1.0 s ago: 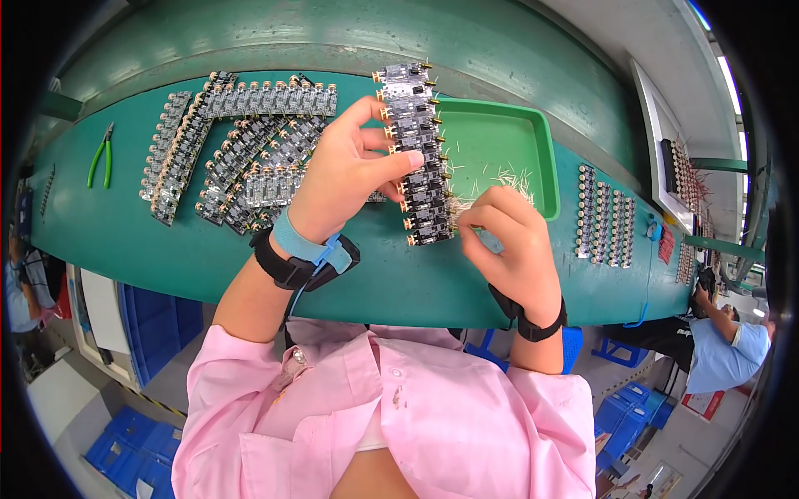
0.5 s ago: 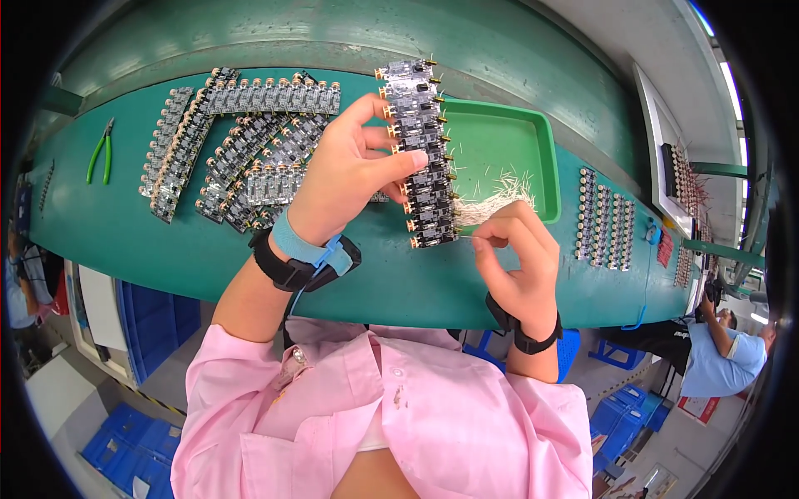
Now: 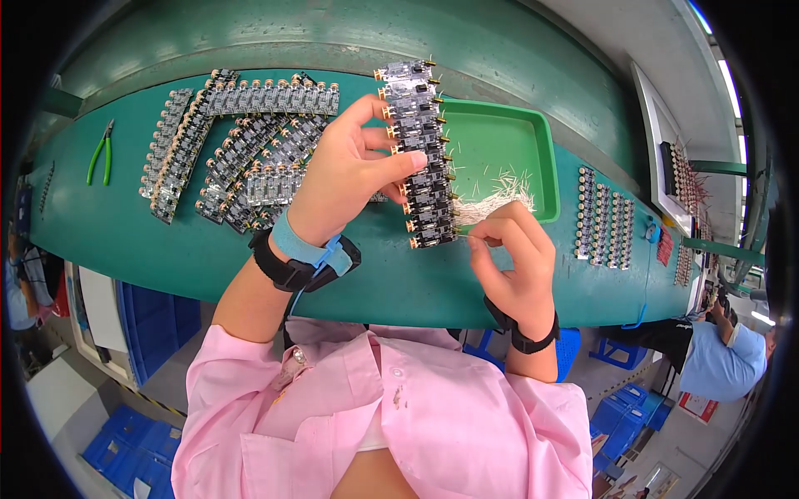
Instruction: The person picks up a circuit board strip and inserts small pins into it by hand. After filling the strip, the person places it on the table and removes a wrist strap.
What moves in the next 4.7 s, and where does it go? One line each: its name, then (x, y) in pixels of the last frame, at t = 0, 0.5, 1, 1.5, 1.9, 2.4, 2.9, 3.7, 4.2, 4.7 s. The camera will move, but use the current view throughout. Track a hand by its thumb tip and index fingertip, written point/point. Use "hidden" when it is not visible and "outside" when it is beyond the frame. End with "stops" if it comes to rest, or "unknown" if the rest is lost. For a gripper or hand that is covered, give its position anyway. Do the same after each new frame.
black circuit board strip: (419, 155) (420, 156) (420, 158) (415, 149) (410, 152) (646, 243) (650, 266) (637, 242) stops
light blue anti-static wrist strap: (312, 247) (313, 248) (311, 248) (321, 252) (325, 260) (324, 261) (315, 265) (216, 349) (194, 223) (141, 210)
left hand: (425, 156)/(412, 122) (428, 158)/(412, 123) (427, 160)/(415, 123) (417, 150)/(398, 122) (411, 158)/(395, 133) (419, 177)/(428, 163) (407, 176)/(415, 173) (194, 245)/(202, 235) (222, 159)/(196, 134) (155, 158)/(147, 127)

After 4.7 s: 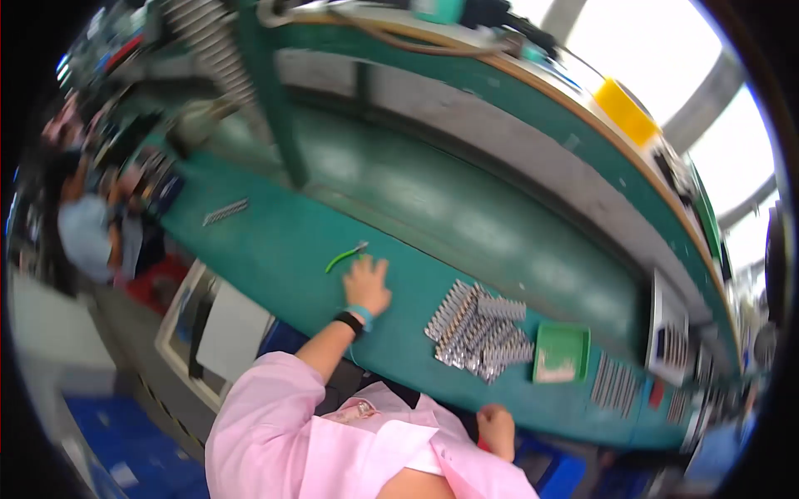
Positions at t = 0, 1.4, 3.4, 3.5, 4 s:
light blue anti-static wrist strap: (360, 316) (298, 265) (496, 393) (503, 386) (433, 249)
left hand: (385, 289)/(386, 265) (362, 209)/(360, 216) (364, 352)/(371, 356) (374, 358)/(380, 363) (318, 284)/(325, 286)
right hand: (481, 414)/(482, 413) (282, 299)/(309, 288) (478, 388)/(473, 383) (487, 382)/(481, 374) (386, 299)/(399, 283)

